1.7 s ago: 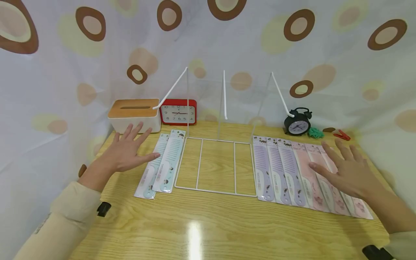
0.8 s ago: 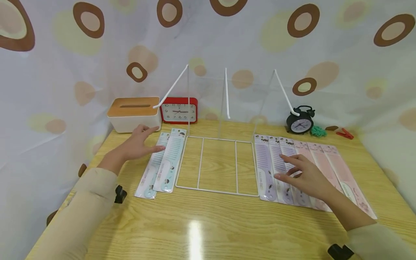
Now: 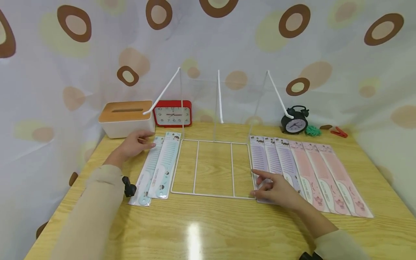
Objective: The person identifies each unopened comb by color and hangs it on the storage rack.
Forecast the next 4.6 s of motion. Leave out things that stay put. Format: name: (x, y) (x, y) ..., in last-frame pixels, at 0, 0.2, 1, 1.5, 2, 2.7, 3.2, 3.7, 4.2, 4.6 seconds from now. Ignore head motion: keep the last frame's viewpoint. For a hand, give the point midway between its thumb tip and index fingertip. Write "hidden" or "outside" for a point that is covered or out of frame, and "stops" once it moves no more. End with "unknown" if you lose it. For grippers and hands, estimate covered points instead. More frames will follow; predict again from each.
teal comb in packaging: (148, 170) (148, 170) (148, 173) (146, 179) (138, 182) (138, 162) (150, 156) (157, 155) (173, 130) (181, 114)
left hand: (163, 139) (162, 139) (162, 143) (152, 143) (144, 135) (136, 125) (141, 115) (152, 113) (169, 94) (178, 81)

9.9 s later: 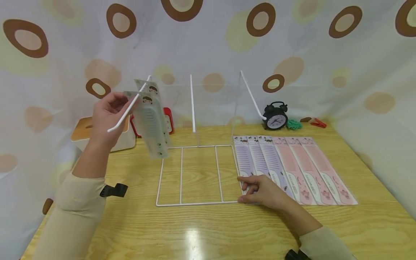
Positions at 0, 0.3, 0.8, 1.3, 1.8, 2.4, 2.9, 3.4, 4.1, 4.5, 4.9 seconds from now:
purple comb in packaging: (245, 165) (245, 165) (245, 165) (245, 165) (247, 169) (249, 165) (259, 168) (227, 180) (203, 173) (203, 168) (193, 134)
left hand: (142, 103) (131, 100) (146, 148) (169, 180) (167, 190) stops
right hand: (241, 186) (241, 186) (248, 158) (245, 146) (244, 143) (252, 127) (272, 126) (239, 143) (204, 127) (203, 122) (203, 101)

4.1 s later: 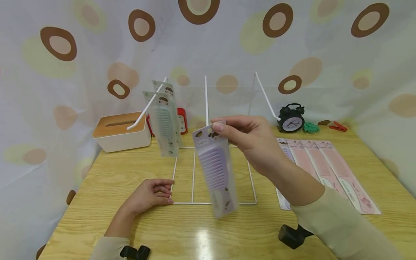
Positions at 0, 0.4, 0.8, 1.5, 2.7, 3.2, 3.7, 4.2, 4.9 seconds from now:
purple comb in packaging: (216, 171) (217, 167) (207, 134) (208, 117) stops
purple comb in packaging: (284, 147) (284, 147) (284, 147) (284, 147) (284, 147) (284, 147) (285, 170) (287, 172) (268, 181)
right hand: (218, 127) (217, 122) (218, 101) (221, 88) (265, 133) (276, 141) (276, 140) (286, 129) (282, 144)

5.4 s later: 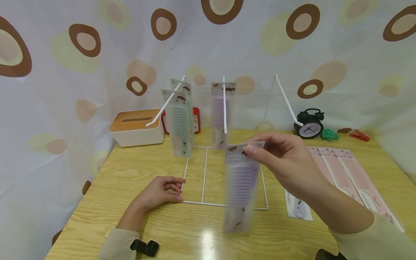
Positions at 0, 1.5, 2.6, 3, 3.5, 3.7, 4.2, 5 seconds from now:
purple comb in packaging: (240, 187) (222, 126) stops
purple comb in packaging: (297, 204) (297, 204) (297, 204) (297, 204) (287, 181) (287, 181) (295, 175) (257, 176)
right hand: (250, 149) (237, 101) (275, 133) (284, 142) (286, 145) (289, 141) (304, 127) (268, 144)

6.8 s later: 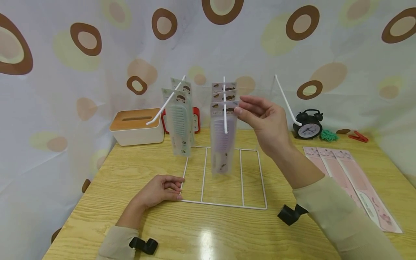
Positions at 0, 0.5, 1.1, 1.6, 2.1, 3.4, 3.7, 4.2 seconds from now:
pink comb in packaging: (317, 162) (317, 162) (317, 162) (317, 162) (317, 162) (306, 174) (279, 161) hidden
right hand: (241, 106) (255, 116) (289, 133) (302, 139) (306, 149) (326, 129) (331, 132) (312, 120)

